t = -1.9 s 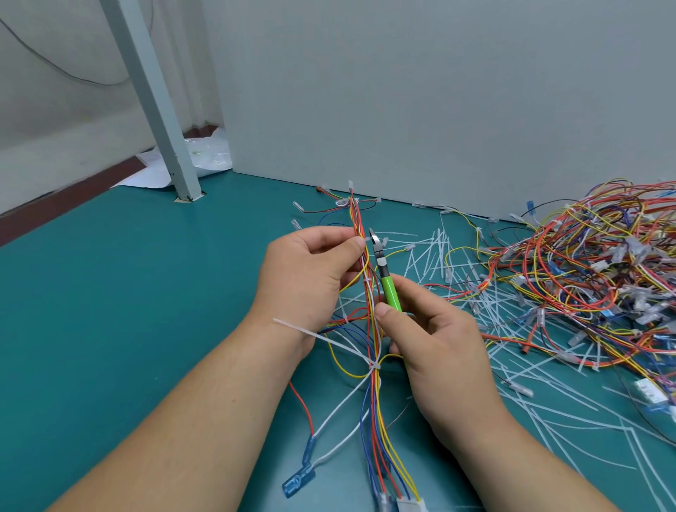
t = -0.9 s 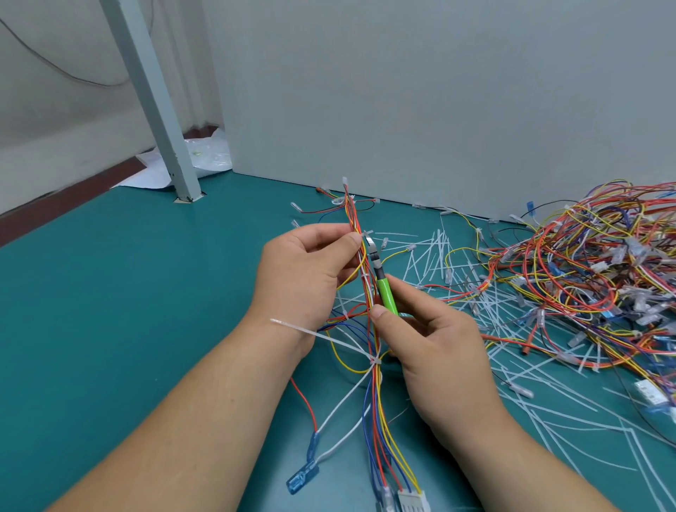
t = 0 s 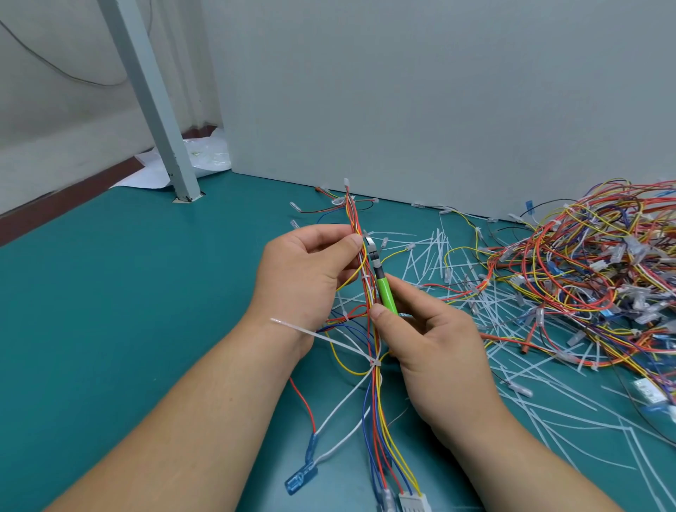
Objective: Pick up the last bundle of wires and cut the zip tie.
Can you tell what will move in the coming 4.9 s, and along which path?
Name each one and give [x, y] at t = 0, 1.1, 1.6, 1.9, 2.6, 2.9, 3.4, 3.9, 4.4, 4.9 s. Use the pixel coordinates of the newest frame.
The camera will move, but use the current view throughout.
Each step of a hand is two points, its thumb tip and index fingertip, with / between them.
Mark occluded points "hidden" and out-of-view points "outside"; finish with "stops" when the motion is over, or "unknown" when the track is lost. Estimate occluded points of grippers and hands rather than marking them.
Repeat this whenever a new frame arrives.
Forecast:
green-handled wire cutters: [384, 287] [399, 300] [397, 303] [400, 301] [420, 295] [418, 294] [422, 292] [427, 290] [435, 287] [430, 294]
multicolored wire bundle: [370, 296] [371, 295] [368, 295] [368, 296] [381, 291] [369, 291] [367, 290] [371, 296] [356, 284] [355, 278]
left hand: [359, 239]/[361, 236] [344, 244]/[365, 234] [362, 243]/[367, 232] [344, 236]/[344, 222] [401, 264]/[393, 247] [383, 264]/[382, 254] [377, 255]/[369, 267] [375, 261]/[376, 282] [354, 241]/[361, 262] [347, 230]/[348, 257]
right hand: [370, 309]/[362, 286] [385, 312]/[376, 289] [383, 321]/[370, 284] [388, 314]/[369, 283] [409, 301]/[385, 263] [406, 302]/[384, 261] [410, 296]/[389, 259] [412, 297]/[398, 256] [424, 289]/[414, 248] [388, 343]/[411, 246]

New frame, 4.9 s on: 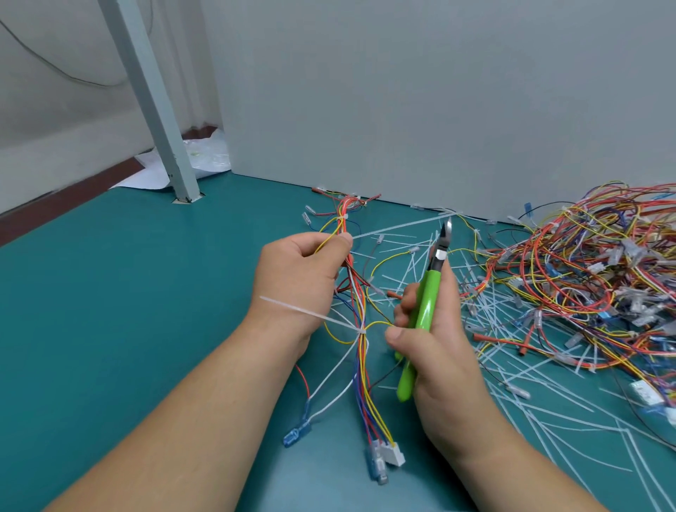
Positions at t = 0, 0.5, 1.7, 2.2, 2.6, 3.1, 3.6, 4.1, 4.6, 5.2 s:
green-handled wire cutters: [429, 296] [518, 295] [390, 295] [407, 292] [390, 293] [385, 294] [392, 297] [386, 295] [387, 294] [398, 290]
left hand: [346, 232]/[347, 258] [335, 235]/[338, 256] [341, 225]/[352, 234] [353, 230]/[363, 245] [358, 233]/[367, 246] [364, 238]/[371, 249] [357, 233]/[367, 242] [356, 234]/[367, 240] [363, 235]/[374, 248] [363, 235]/[373, 250]
right hand: [386, 345]/[409, 248] [513, 290]/[511, 247] [383, 304]/[362, 284] [397, 294]/[377, 293] [377, 302]/[368, 311] [372, 307]/[357, 304] [379, 306]/[361, 298] [373, 308]/[356, 298] [374, 306]/[359, 305] [385, 299]/[376, 305]

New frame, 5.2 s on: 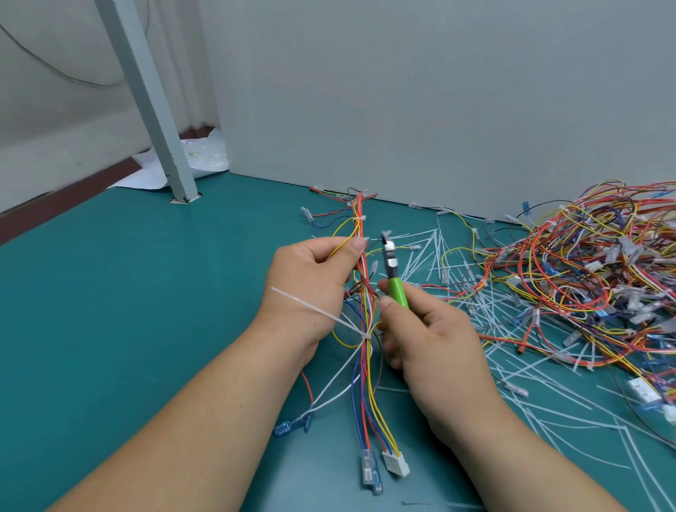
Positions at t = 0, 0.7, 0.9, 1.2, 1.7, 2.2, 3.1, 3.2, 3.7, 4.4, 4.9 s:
green-handled wire cutters: [396, 289] [446, 282] [466, 281] [450, 281] [418, 292] [414, 294] [391, 304] [391, 303] [385, 300] [399, 293] [401, 306]
multicolored wire bundle: [364, 281] [377, 270] [399, 259] [383, 268] [366, 285] [350, 273] [330, 256] [330, 256] [331, 258] [332, 260] [358, 271]
left hand: [362, 235]/[371, 249] [341, 241]/[341, 221] [334, 249]/[318, 232] [366, 259]/[331, 237] [388, 266]/[351, 303] [351, 255]/[363, 257] [323, 230]/[335, 221] [325, 231]/[336, 221] [330, 232]/[339, 223] [334, 240]/[337, 225] [359, 251]/[324, 244]
right hand: [383, 298]/[375, 304] [438, 273]/[416, 256] [456, 266]/[442, 250] [442, 275]/[423, 251] [401, 291]/[384, 268] [408, 292]/[380, 271] [377, 315]/[369, 287] [377, 313]/[368, 285] [378, 311]/[368, 282] [388, 303]/[377, 301] [393, 323]/[353, 287]

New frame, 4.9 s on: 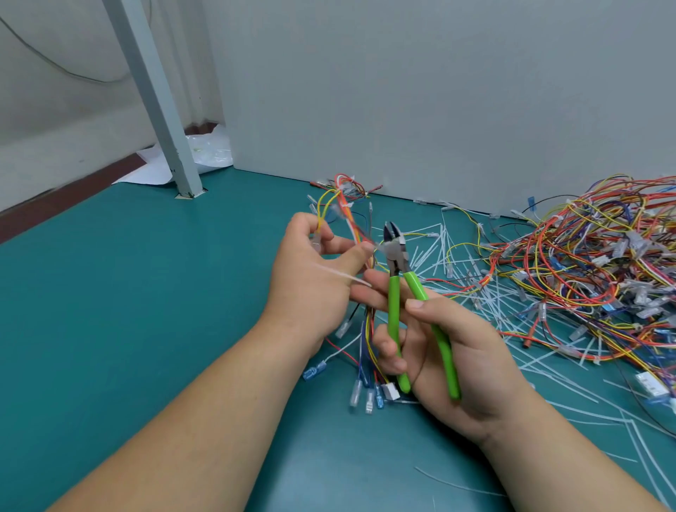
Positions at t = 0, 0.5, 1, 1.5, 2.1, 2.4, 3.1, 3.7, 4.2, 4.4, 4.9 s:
green-handled wire cutters: [408, 299] [462, 279] [463, 278] [445, 283] [390, 306] [388, 307] [399, 302] [400, 301] [454, 286] [428, 306] [463, 278]
multicolored wire bundle: [364, 264] [408, 256] [412, 265] [396, 264] [344, 228] [357, 226] [371, 227] [377, 228] [352, 221] [358, 224] [392, 214]
left hand: [365, 245]/[331, 238] [400, 275]/[414, 227] [408, 259]/[435, 265] [397, 265]/[394, 288] [352, 224]/[337, 244] [363, 223]/[367, 246] [365, 233]/[376, 243] [372, 236]/[383, 242] [354, 224]/[352, 231] [357, 231]/[352, 233] [353, 207]/[363, 220]
right hand: [401, 315]/[360, 280] [469, 297]/[412, 254] [463, 299]/[416, 262] [446, 309]/[394, 260] [373, 319]/[358, 279] [376, 315]/[356, 290] [379, 317]/[382, 308] [380, 313]/[378, 301] [434, 287]/[417, 265] [418, 314]/[393, 284] [449, 277]/[417, 257]

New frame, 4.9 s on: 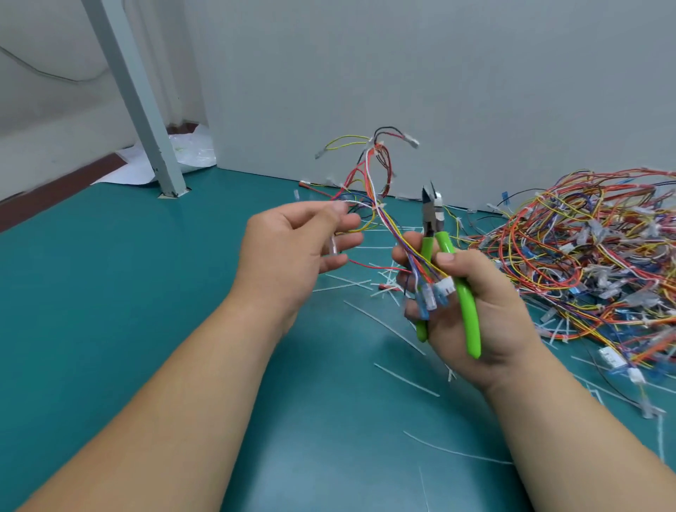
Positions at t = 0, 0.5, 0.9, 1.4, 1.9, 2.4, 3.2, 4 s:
green-handled wire cutters: [441, 262] [466, 260] [464, 266] [441, 313] [354, 349] [373, 349] stops
multicolored wire bundle: [375, 206] [404, 199] [422, 194] [376, 181] [384, 158] [386, 176] [537, 37] [629, 28]
left hand: [338, 200]/[348, 212] [336, 189]/[361, 220] [383, 169]/[401, 167] [354, 167]/[364, 140] [371, 144]/[366, 117] [366, 169]/[358, 146] [358, 191]/[292, 129] [354, 165]/[364, 177]
right hand: [429, 263]/[399, 246] [460, 264]/[417, 241] [447, 269]/[416, 250] [412, 329]/[403, 285] [339, 363]/[355, 319] [456, 126]/[395, 177] outside outside

